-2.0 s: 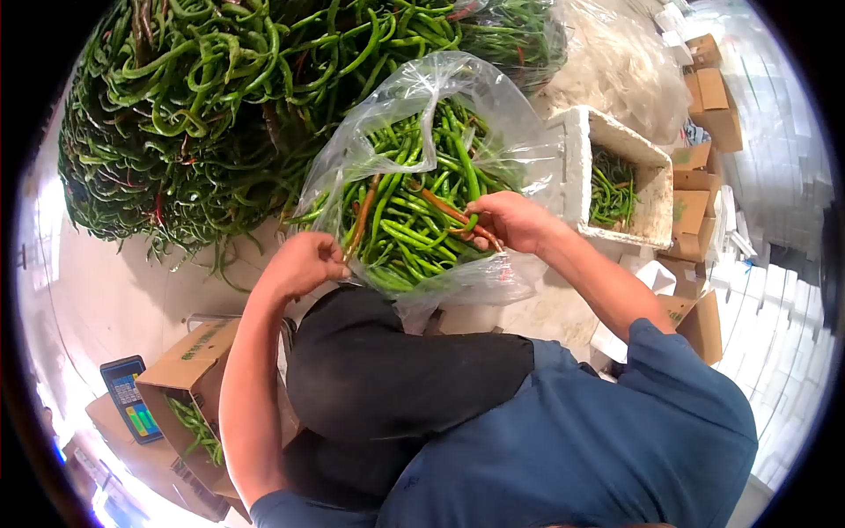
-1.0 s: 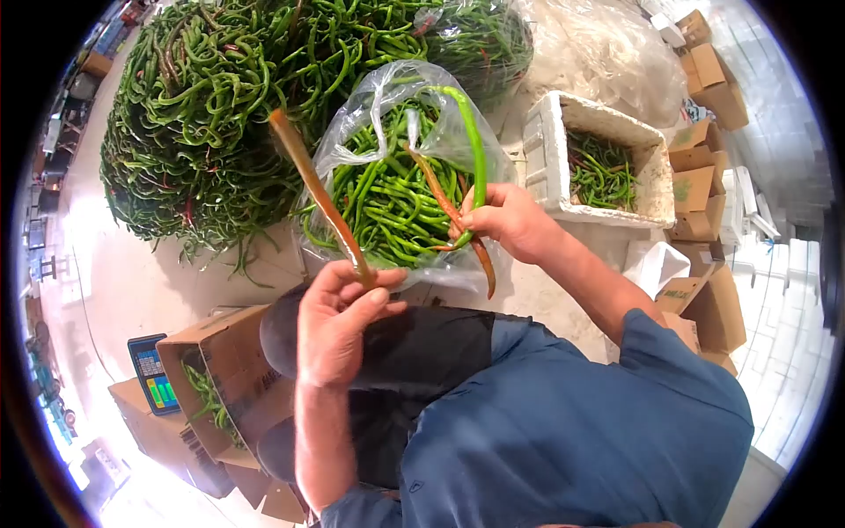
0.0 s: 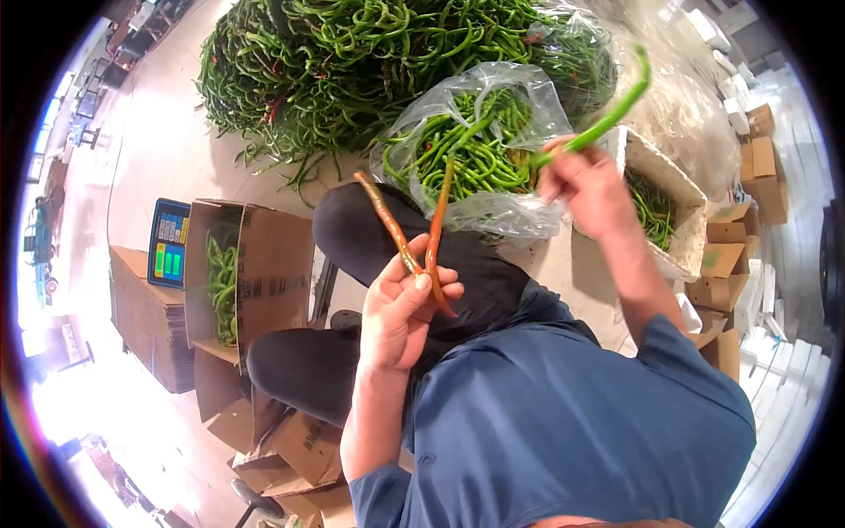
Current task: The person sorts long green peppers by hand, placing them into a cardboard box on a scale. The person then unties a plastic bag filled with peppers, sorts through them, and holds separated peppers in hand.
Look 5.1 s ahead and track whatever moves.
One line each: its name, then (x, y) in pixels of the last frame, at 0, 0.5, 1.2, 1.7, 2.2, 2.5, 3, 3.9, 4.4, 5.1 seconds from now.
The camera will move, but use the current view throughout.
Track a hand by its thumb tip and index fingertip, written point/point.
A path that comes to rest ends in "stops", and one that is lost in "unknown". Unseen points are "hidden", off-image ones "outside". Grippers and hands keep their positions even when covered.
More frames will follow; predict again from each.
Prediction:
bunch of red-orange peppers: (416, 244) (423, 242) (428, 216) (275, 268) (254, 256) (252, 259) (255, 253) (271, 244) (259, 259) (268, 253)
olive-green pepper: hidden hidden hidden hidden hidden hidden hidden (461, 88) (604, 110) hidden
left hand: (423, 276)/(427, 242) (436, 296)/(445, 271) (470, 341)/(462, 312) (236, 246)/(255, 242) (223, 241)/(241, 232) (224, 246)/(239, 235) (233, 236)/(247, 229) (248, 218)/(261, 214) (236, 230)/(247, 213) (244, 224)/(255, 212)
right hand: (559, 152)/(545, 151) (570, 178)/(566, 184) (434, 285)/(433, 252) (416, 143)/(412, 145) (428, 148)/(429, 149) (441, 146)/(439, 145) (435, 140)/(435, 138) (495, 77)/(493, 75) (660, 127)/(653, 123) (517, 136)/(517, 130)

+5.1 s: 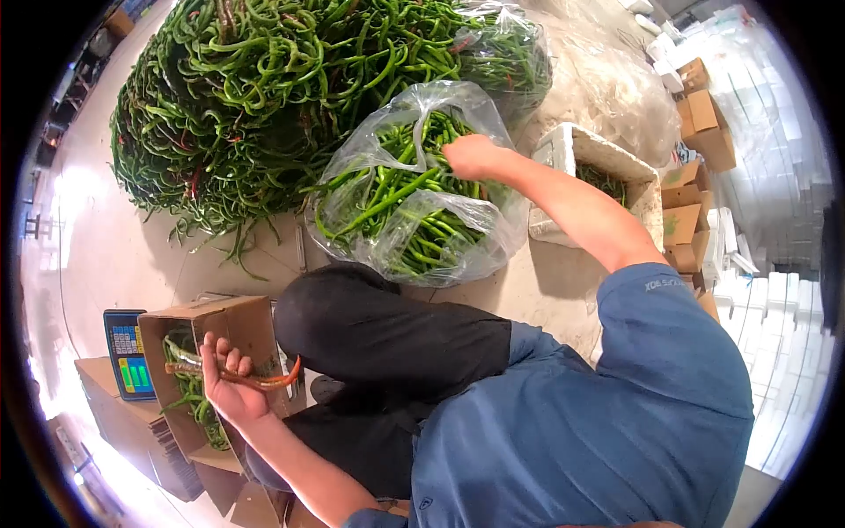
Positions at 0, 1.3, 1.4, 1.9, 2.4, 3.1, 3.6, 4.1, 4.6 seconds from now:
bunch of red-orange peppers: (235, 375) (245, 363) (245, 363) (246, 376) (247, 385) (244, 383) (244, 382) (247, 385) (324, 389)
clear plastic bag of green peppers: (416, 189) (416, 189) (415, 188) (424, 202) (423, 200) (418, 206) stops
pair of curved red-brown peppers: hidden hidden hidden (484, 197) (484, 197) (484, 197) (484, 203) (484, 204) (521, 215)
left hand: (199, 351)/(206, 333) (205, 334)/(219, 316) (206, 334)/(219, 317) (207, 349)/(216, 331) (208, 359)/(216, 342) (207, 360)/(214, 344) (208, 358)/(216, 340) (207, 362)/(215, 344) (285, 358)/(298, 344)
right hand: (463, 169)/(462, 161) (487, 179)/(475, 155) (434, 203)/(434, 173) (547, 279)/(530, 272) (523, 312)/(518, 307) (515, 213)/(516, 211) (484, 228)/(488, 219) (489, 219)/(499, 221) (536, 224)/(530, 232)

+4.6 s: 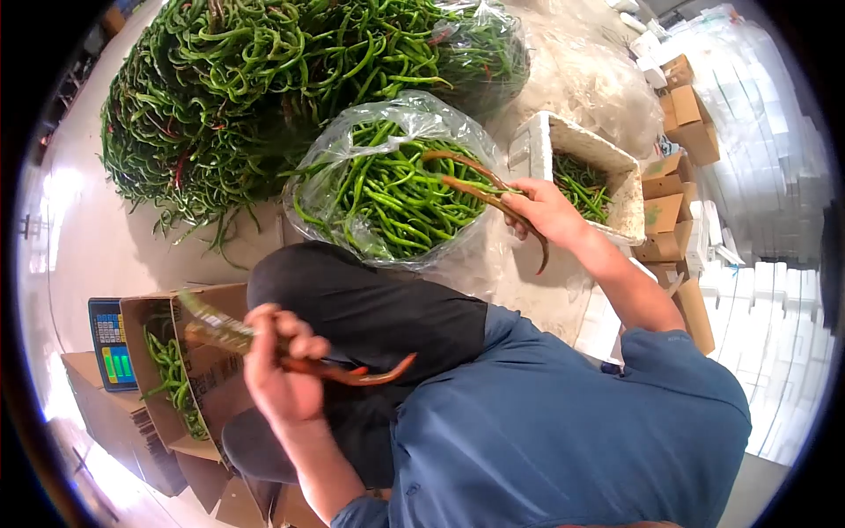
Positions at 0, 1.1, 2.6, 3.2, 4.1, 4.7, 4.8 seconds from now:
bunch of red-orange peppers: (291, 354) (390, 286) (338, 324) (326, 321) (214, 379) (245, 307) (247, 302)
pair of curved red-brown peppers: (491, 189) (525, 103) (436, 135) (314, 258) hidden hidden hidden
left hand: (253, 321)/(267, 307) (387, 250)/(402, 232) (307, 300)/(314, 275) (309, 298)/(311, 264) (155, 418)/(147, 390) (182, 316)/(185, 294) (184, 311)/(188, 288)
right hand: (506, 196)/(501, 205) (550, 93)/(528, 91) (397, 108)/(399, 129) (345, 280)/(335, 259) (456, 243)/(455, 239) (443, 246)/(440, 238) (445, 244)/(443, 236)

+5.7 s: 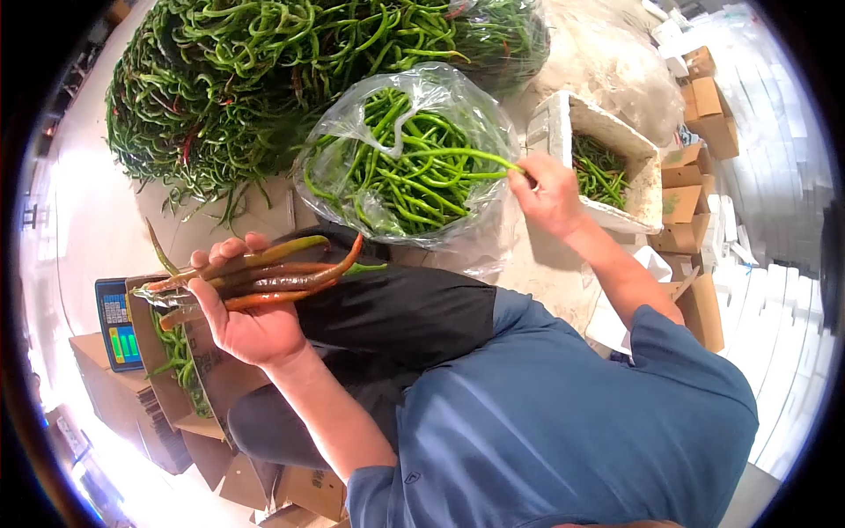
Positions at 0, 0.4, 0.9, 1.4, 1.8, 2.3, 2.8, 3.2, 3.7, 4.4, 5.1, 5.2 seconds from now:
bunch of red-orange peppers: (257, 277) (260, 278) (262, 276) (255, 281) (245, 292) (248, 288) (252, 284) (255, 281) (252, 288) (256, 290) (350, 273) (347, 275)
long green pepper: (473, 154) (619, 116) hidden hidden hidden hidden hidden hidden hidden hidden hidden hidden
olive pepper with orange tip: hidden hidden hidden hidden hidden hidden hidden hidden hidden (444, 160) (396, 99) (412, 94)
curved olive-green pepper: hidden hidden hidden hidden hidden hidden hidden hidden hidden (478, 95) (482, 28) (493, 35)
left hand: (191, 289)/(197, 257) (198, 289)/(201, 260) (199, 285)/(206, 253) (194, 287)/(202, 259) (188, 300)/(195, 269) (188, 295)/(196, 263) (193, 290)/(201, 258) (198, 291)/(206, 258) (196, 297)/(203, 263) (195, 299)/(198, 269) (319, 247)/(318, 228) (314, 248)/(315, 230)
right hand: (519, 172)/(522, 172) (657, 145)/(652, 147) (454, 235)/(455, 231) (442, 214)/(442, 212) (448, 211)/(452, 209) (447, 214)/(447, 208) (447, 228)/(444, 220) (441, 228)/(439, 222) (432, 221)/(432, 213) (482, 164)/(479, 160) (470, 92)/(448, 110) (481, 87)/(457, 106)

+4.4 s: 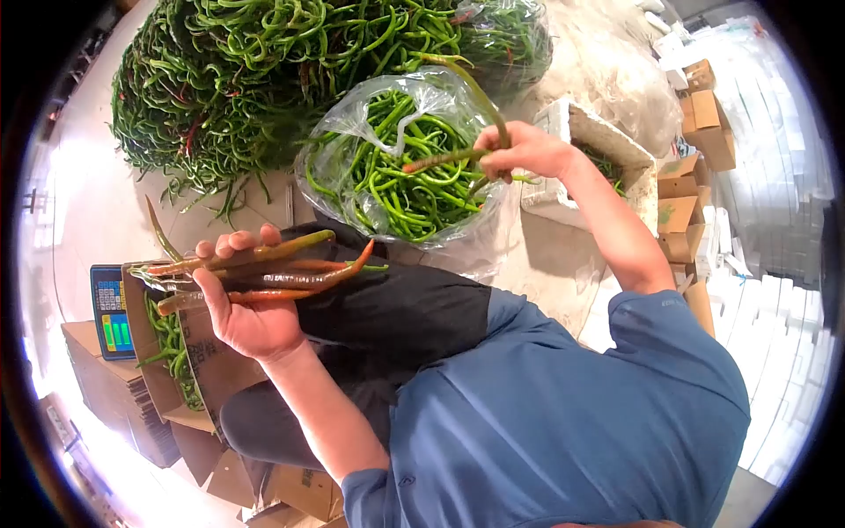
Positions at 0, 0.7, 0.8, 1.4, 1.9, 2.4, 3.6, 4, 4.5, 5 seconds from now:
bunch of red-orange peppers: (257, 275) (353, 261) (349, 263) (356, 275) (304, 294) (344, 308) (341, 310) (353, 296) stops
olive pepper with orange tip: (446, 158) (408, 93) (423, 89) hidden hidden hidden hidden hidden hidden hidden
curved olive-green pepper: (482, 98) (492, 31) (502, 38) (638, 101) hidden hidden hidden hidden hidden hidden
green pepper with brown patch: hidden hidden hidden hidden hidden hidden (476, 206) (472, 157) (452, 172) (446, 176)
left hand: (195, 280)/(201, 250) (323, 233)/(323, 215) (318, 234)/(320, 218) (309, 250)/(318, 225) (321, 298)/(321, 266) (283, 301)/(302, 278) (296, 296)/(311, 272) (313, 276)/(321, 249) (321, 270)/(325, 240) (324, 269)/(326, 238)
right hand: (483, 164)/(480, 160) (478, 90)/(456, 107) (488, 86)/(465, 103) (632, 138)/(638, 146) (423, 331)/(414, 315) (472, 255)/(465, 238) (484, 205)/(489, 211) (508, 188)/(496, 205) (505, 201)/(499, 230) (495, 202)/(486, 229)

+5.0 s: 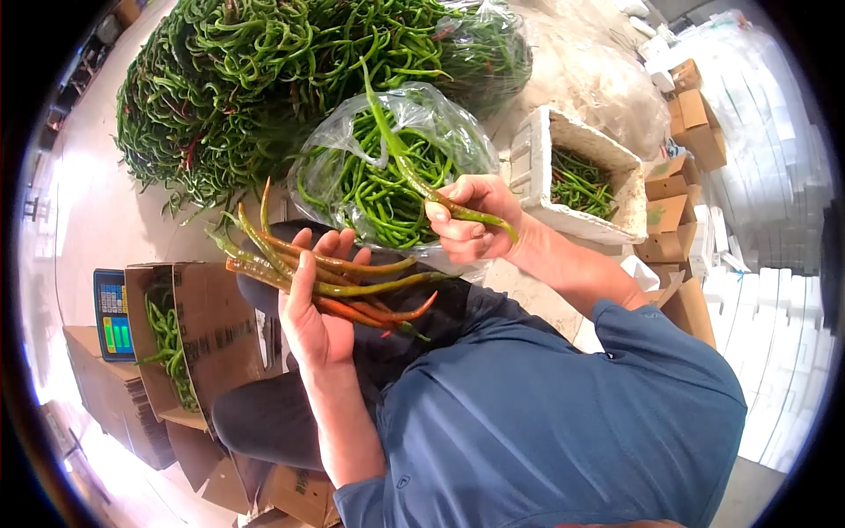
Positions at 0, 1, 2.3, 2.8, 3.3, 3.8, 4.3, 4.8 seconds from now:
long green pepper: hidden hidden hidden hidden (437, 200) (433, 204) (423, 212) (504, 182)
left hand: (303, 257)/(307, 232) (304, 273)/(311, 236) (311, 269)/(317, 231) (307, 275)/(313, 236) stops
right hand: (457, 194)/(446, 217) (459, 225)/(463, 223) (459, 245)/(461, 237) (449, 238)/(453, 231) (476, 225)/(466, 222) (464, 226)/(466, 216) (464, 233)/(466, 227) (547, 200)/(548, 207)

